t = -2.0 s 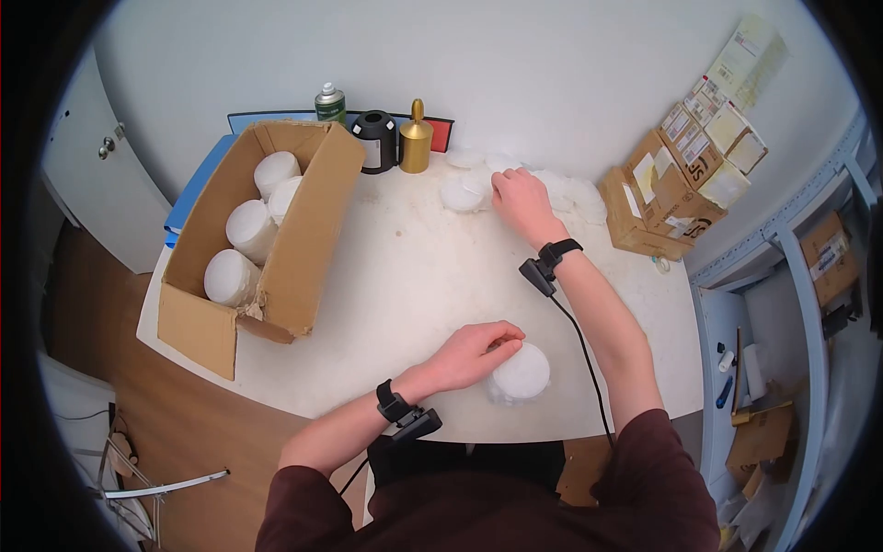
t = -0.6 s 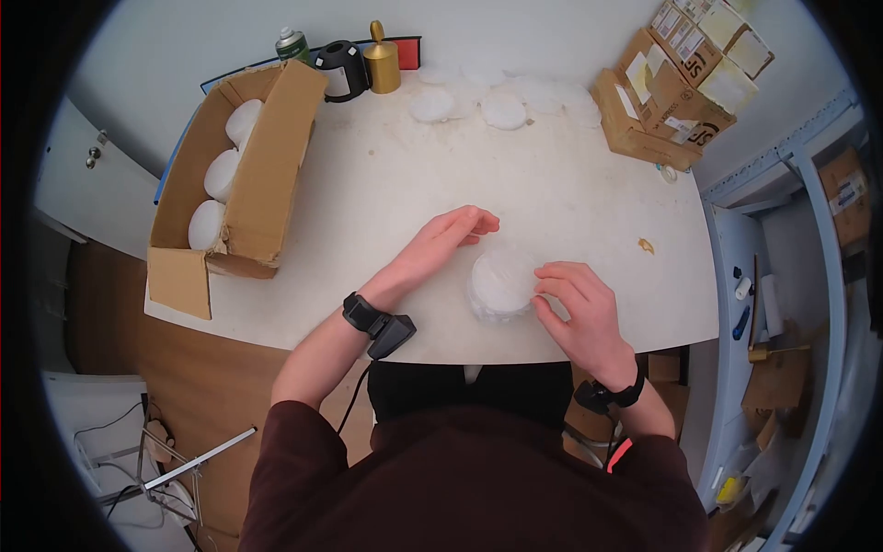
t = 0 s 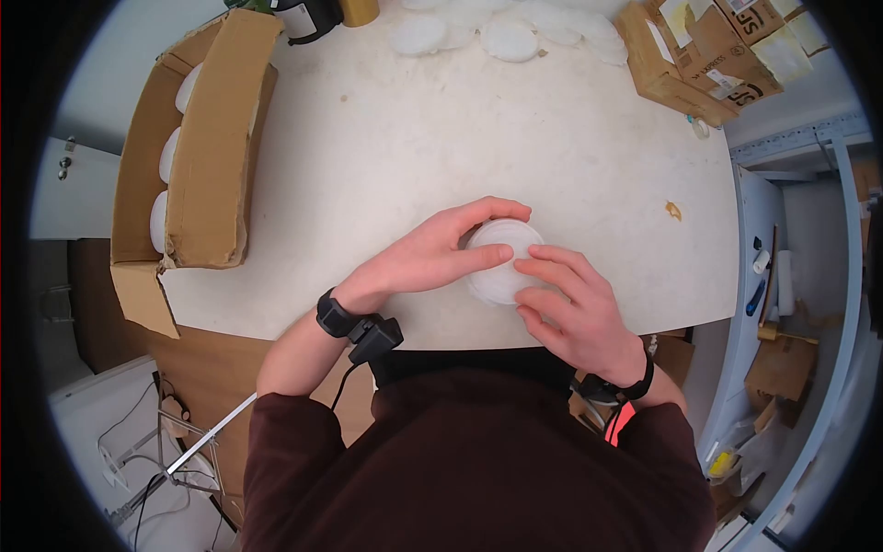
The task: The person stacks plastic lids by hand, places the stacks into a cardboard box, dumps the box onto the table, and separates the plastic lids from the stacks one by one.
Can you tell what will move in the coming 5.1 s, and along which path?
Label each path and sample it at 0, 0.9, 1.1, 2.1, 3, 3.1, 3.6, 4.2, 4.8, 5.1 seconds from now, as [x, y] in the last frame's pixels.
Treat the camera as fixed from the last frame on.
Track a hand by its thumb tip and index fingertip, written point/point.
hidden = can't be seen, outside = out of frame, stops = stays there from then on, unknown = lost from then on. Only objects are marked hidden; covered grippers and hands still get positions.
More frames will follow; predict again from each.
clear plastic lid: [505, 258] [504, 226] stops
small bunch of clear plastic lids: [510, 40] [510, 40] [505, 35] [444, 115] [447, 120] [446, 125] [452, 121] [476, 99] [453, 125] [456, 123]
cracked clear plastic lid: hidden hidden hidden hidden [417, 119] [422, 119] [429, 125] [399, 123] stops
left hand: [512, 253]/[525, 218] [501, 238]/[500, 173] [486, 202]/[487, 162] [419, 141]/[430, 141] [413, 146]/[419, 149] [420, 148]/[425, 153] [413, 146]/[423, 155] [355, 123]/[346, 96] [389, 129]/[386, 121] [393, 131]/[396, 125]
right hand: [533, 305]/[529, 296] [527, 91]/[535, 50] [499, 58]/[511, 13] [454, 162]/[436, 77] [453, 160]/[445, 84] [454, 165]/[441, 83] [462, 155]/[441, 90] [491, 105]/[471, 90] [476, 132]/[451, 115] [482, 124]/[455, 104]

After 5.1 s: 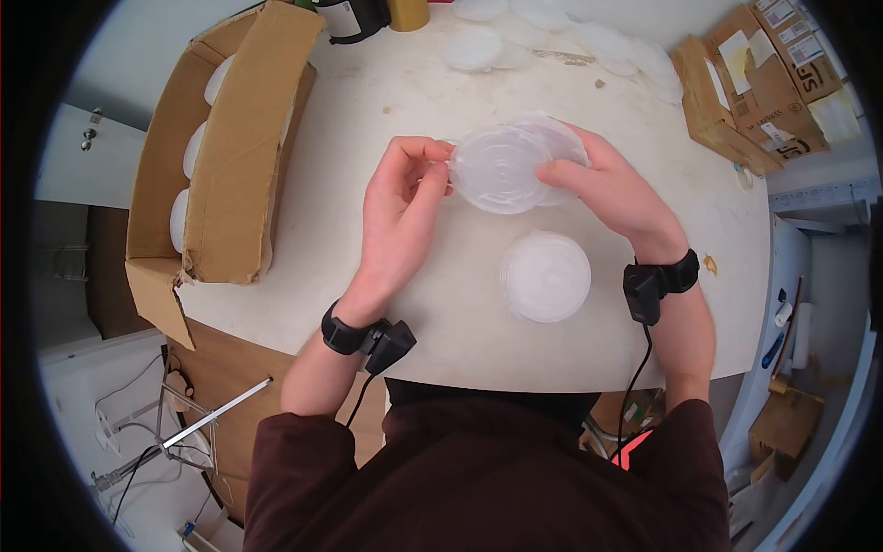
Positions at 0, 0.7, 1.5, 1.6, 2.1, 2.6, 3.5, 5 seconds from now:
small bunch of clear plastic lids: [515, 166] [526, 171] [542, 164] [549, 166] [560, 151] [580, 122] [498, 147] [464, 162]
clear plastic lid: hidden [489, 180] [444, 189] [433, 184] [425, 140] [370, 98] [391, 105] [391, 105]
clear plastic lid: hidden hidden hidden hidden [477, 126] [516, 123] stops
left hand: [442, 162]/[446, 155] [449, 169]/[441, 163] [458, 173]/[471, 162] [458, 174]/[475, 158] [408, 143]/[416, 134] [378, 128]/[366, 118] [471, 187]/[465, 165] [461, 174]/[466, 155]
right hand: [541, 169]/[511, 138] [527, 203]/[489, 153] [534, 145]/[506, 139] [546, 136]/[509, 135] [560, 123]/[527, 126] [581, 101]/[563, 104] [547, 141]/[546, 118] [610, 127]/[614, 118]

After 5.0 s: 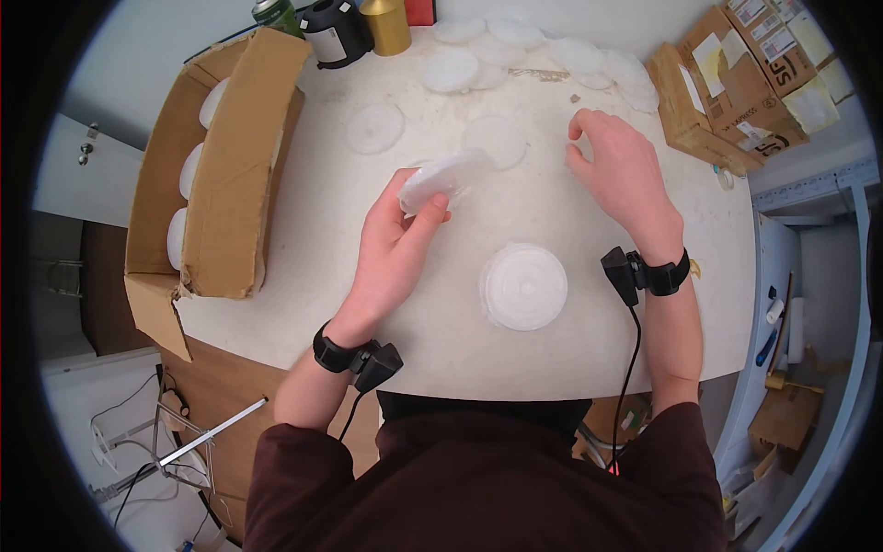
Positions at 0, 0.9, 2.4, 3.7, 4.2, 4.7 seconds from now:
small bunch of clear plastic lids: [441, 181] [452, 205] [438, 187] [430, 202] [439, 205] [463, 235]
clear plastic lid: hidden hidden [477, 198] [529, 284] [524, 287] [522, 286]
left hand: [438, 192]/[444, 174] [437, 207]/[438, 189] [449, 206]/[441, 177] [430, 194]/[430, 169] [439, 197]/[441, 173] [457, 224]/[464, 199]
right hand: [581, 139]/[584, 130] [503, 229]/[495, 218] [502, 189]/[500, 189] [569, 309]/[571, 308] [550, 332]/[549, 311] [529, 322]/[528, 284]

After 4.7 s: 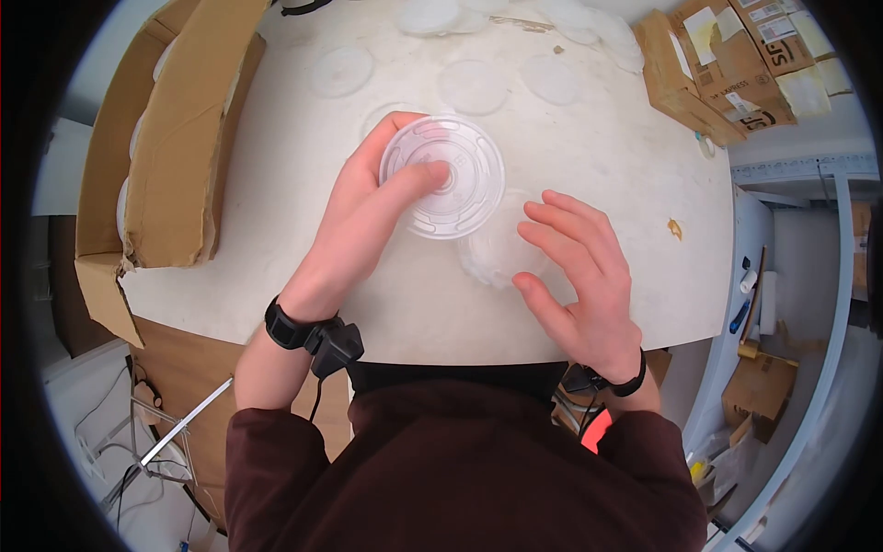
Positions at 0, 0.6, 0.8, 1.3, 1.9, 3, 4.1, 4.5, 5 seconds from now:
small bunch of clear plastic lids: [443, 177] [480, 213] [482, 215] [486, 219] [580, 247] [603, 229] [580, 275] [524, 243] [513, 239]
left hand: [437, 162]/[444, 137] [466, 186]/[479, 187] [473, 192]/[483, 193] [481, 205]/[490, 180] [463, 182]/[477, 170] [492, 246]/[514, 196] [479, 230]/[510, 189] [482, 223]/[501, 185] [486, 210]/[496, 175]
right hand: [517, 276]/[518, 232] [510, 275]/[517, 235] [514, 273]/[523, 231] [517, 273]/[527, 231] [609, 261]/[617, 222] [608, 186]/[597, 178] [594, 239]/[588, 218] [513, 216]/[508, 201] [500, 196]/[507, 178]

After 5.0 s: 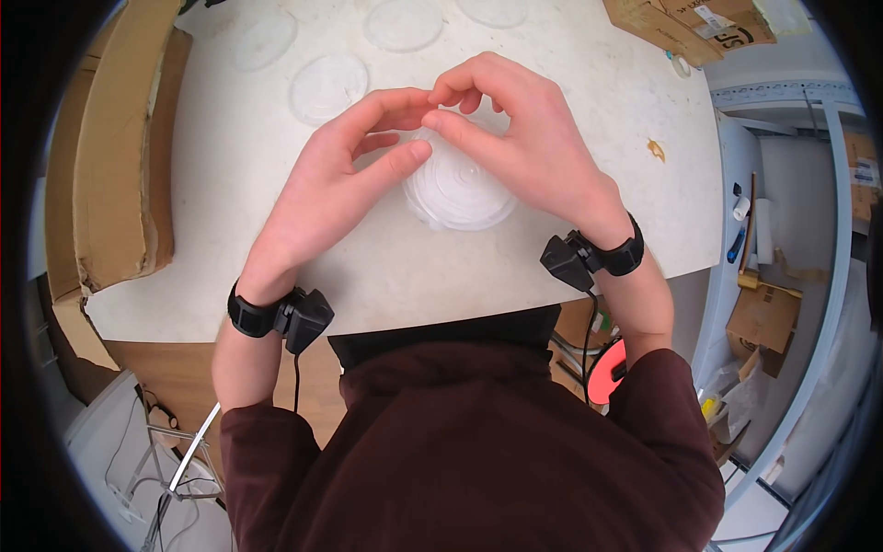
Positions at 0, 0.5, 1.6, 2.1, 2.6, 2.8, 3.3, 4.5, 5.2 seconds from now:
cracked clear plastic lid: [328, 88] [328, 88] [329, 88] [343, 95] [381, 102] [411, 123] [465, 126] [464, 150] [460, 165]
left hand: [421, 142]/[432, 103] [421, 143]/[435, 113] [330, 96]/[301, 54] [339, 107]/[319, 45] [370, 97]/[355, 49] [394, 122]/[379, 79] [411, 141]/[410, 100] [405, 114]/[414, 100] [407, 129]/[415, 112]
right hand: [436, 123]/[443, 104] [488, 233]/[490, 164] [515, 120]/[511, 76] [534, 89]/[514, 79] [498, 155]/[503, 105] [476, 187]/[486, 136] [511, 152]/[514, 142] [529, 139]/[519, 124] [492, 174]/[508, 159]

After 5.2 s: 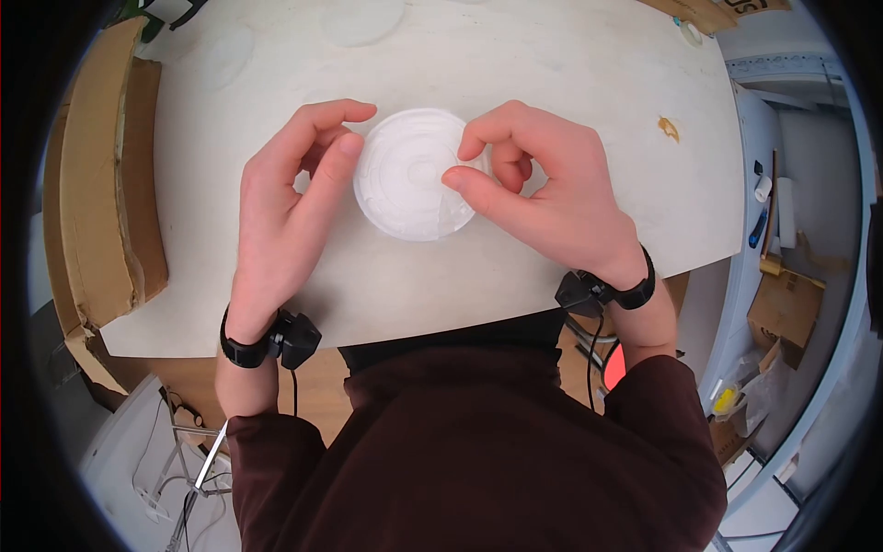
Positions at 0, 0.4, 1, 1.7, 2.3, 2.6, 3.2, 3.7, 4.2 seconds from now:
clear plastic lid: outside outside outside outside outside [428, 145] [423, 173] stops
left hand: [352, 139]/[365, 116] [412, 219]/[412, 118] [423, 230]/[428, 128] [421, 211]/[415, 125] [406, 204]/[405, 133] [334, 136]/[359, 101] [372, 153]/[384, 116] [405, 185]/[397, 103] [418, 201]/[408, 106]
right hand: [456, 179]/[473, 159] [457, 177]/[474, 162] [453, 179]/[475, 167] outside outside [481, 101]/[489, 100] [452, 131]/[457, 112] stops

